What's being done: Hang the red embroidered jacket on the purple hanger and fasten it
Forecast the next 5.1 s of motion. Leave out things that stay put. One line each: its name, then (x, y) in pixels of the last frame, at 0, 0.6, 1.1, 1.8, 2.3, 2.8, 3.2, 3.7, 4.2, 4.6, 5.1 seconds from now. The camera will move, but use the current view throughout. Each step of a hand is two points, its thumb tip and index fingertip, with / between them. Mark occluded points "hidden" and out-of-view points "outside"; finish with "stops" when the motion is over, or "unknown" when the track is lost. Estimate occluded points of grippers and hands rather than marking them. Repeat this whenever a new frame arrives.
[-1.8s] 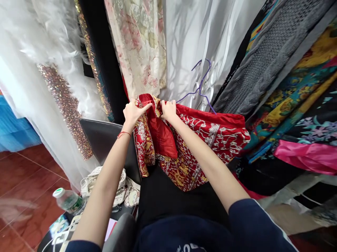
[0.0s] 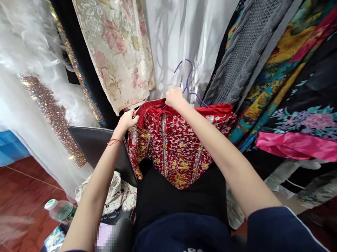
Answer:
red and gold embroidered jacket: (138, 140) (152, 142) (153, 139) (162, 133) (162, 142) (160, 138) (144, 121) (143, 120) (151, 130) (147, 128) (148, 126)
purple wire hanger: (186, 90) (192, 87) (191, 86) (196, 83) stops
red bodice with silver embroidery: (180, 143) (191, 144) (191, 144) (197, 143) (189, 143) stops
left hand: (137, 117)/(137, 117) (163, 105)/(159, 101) (167, 103)/(162, 103) (183, 90)/(180, 90) (178, 113)/(179, 98) (163, 125)/(157, 115) (143, 98)/(139, 93) (146, 95)/(136, 102) (167, 120)/(156, 115) (151, 104)/(150, 98) unknown
right hand: (161, 100)/(162, 97) (170, 101)/(169, 101) (206, 95)/(200, 99) (187, 108)/(185, 111) (208, 96)/(209, 100) (205, 102)/(208, 104) (207, 101)/(216, 104) (214, 97)/(220, 103) (214, 98)/(224, 105) (212, 101)/(220, 108) (215, 102)/(220, 109)

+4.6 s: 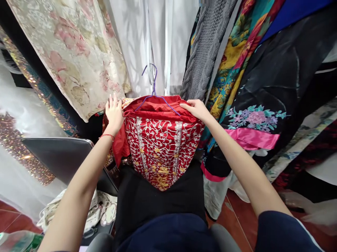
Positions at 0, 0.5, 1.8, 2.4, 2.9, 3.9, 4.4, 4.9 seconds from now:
red and gold embroidered jacket: (120, 134) (117, 133) (133, 133) (167, 125) (161, 139) (162, 138) (160, 140) (157, 139)
red bodice with silver embroidery: (161, 146) (161, 146) (170, 152) (173, 152) (157, 180) stops
right hand: (179, 104)/(187, 111) (180, 106)/(187, 112) (185, 120)/(189, 124) (215, 92)/(213, 98) (171, 138)/(169, 134) (189, 111)/(197, 119) (185, 125)/(192, 122) (169, 122)/(165, 108)

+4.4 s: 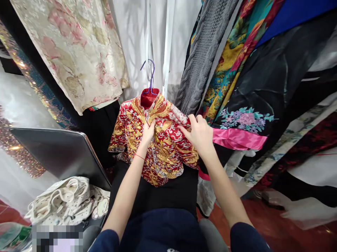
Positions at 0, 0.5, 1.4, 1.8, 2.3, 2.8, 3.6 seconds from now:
red and gold embroidered jacket: (155, 137) (152, 135) (151, 137) (152, 137) (152, 134) (150, 138) (150, 131)
left hand: (157, 119)/(157, 117) (148, 148)/(144, 155) (134, 148)/(134, 149) (142, 128)/(143, 130) (125, 103)/(126, 106) (122, 107)/(116, 117) (144, 124)/(144, 126)
right hand: (180, 122)/(187, 121) (165, 119)/(161, 105) (154, 114)/(153, 105) (161, 115)/(160, 101) (185, 108)/(184, 110) (183, 108)/(186, 116) (151, 130)/(152, 132)

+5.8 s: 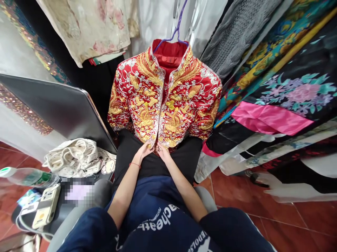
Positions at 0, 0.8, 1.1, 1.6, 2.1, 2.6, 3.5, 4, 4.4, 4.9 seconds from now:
right hand: (160, 141)/(157, 141) (157, 143)/(158, 144) (160, 142)/(157, 142) (158, 143)/(159, 143) (157, 144)/(159, 143) (158, 144)/(160, 142) (160, 140)/(160, 136) (157, 143)/(165, 134) stops

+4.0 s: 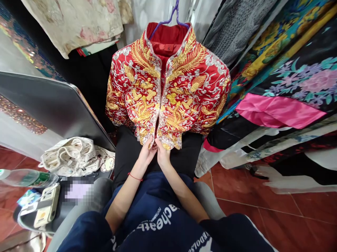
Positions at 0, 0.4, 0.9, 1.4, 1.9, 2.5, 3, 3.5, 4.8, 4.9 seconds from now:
red and gold embroidered jacket: (164, 90) (164, 90) (164, 91) (161, 93) (163, 93) (161, 94) (162, 94) (161, 95) stops
left hand: (152, 135)/(155, 137) (153, 136)/(154, 137) (155, 138)/(153, 135) (155, 138)/(150, 131) (155, 143)/(152, 137) (155, 144)/(153, 139) (156, 145)/(153, 143) (154, 144)/(150, 140) (156, 134)/(155, 139) (156, 134)/(155, 139)
right hand: (156, 140)/(163, 131) (155, 141)/(162, 132) (156, 140)/(163, 131) (150, 156)/(158, 170) (159, 145)/(159, 144) (157, 141)/(157, 148) (156, 142)/(155, 146) (159, 119)/(156, 122) (155, 116)/(154, 121) (155, 111)/(152, 115)

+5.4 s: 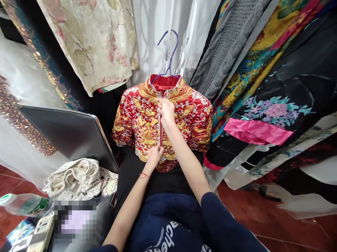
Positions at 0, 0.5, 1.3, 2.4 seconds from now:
left hand: (161, 148)/(161, 151) (159, 99)/(160, 96) (153, 93)/(145, 84) (150, 93)/(141, 98)
right hand: (160, 97)/(155, 99) (161, 102)/(156, 106) (182, 90)/(190, 87) (164, 103)/(165, 111)

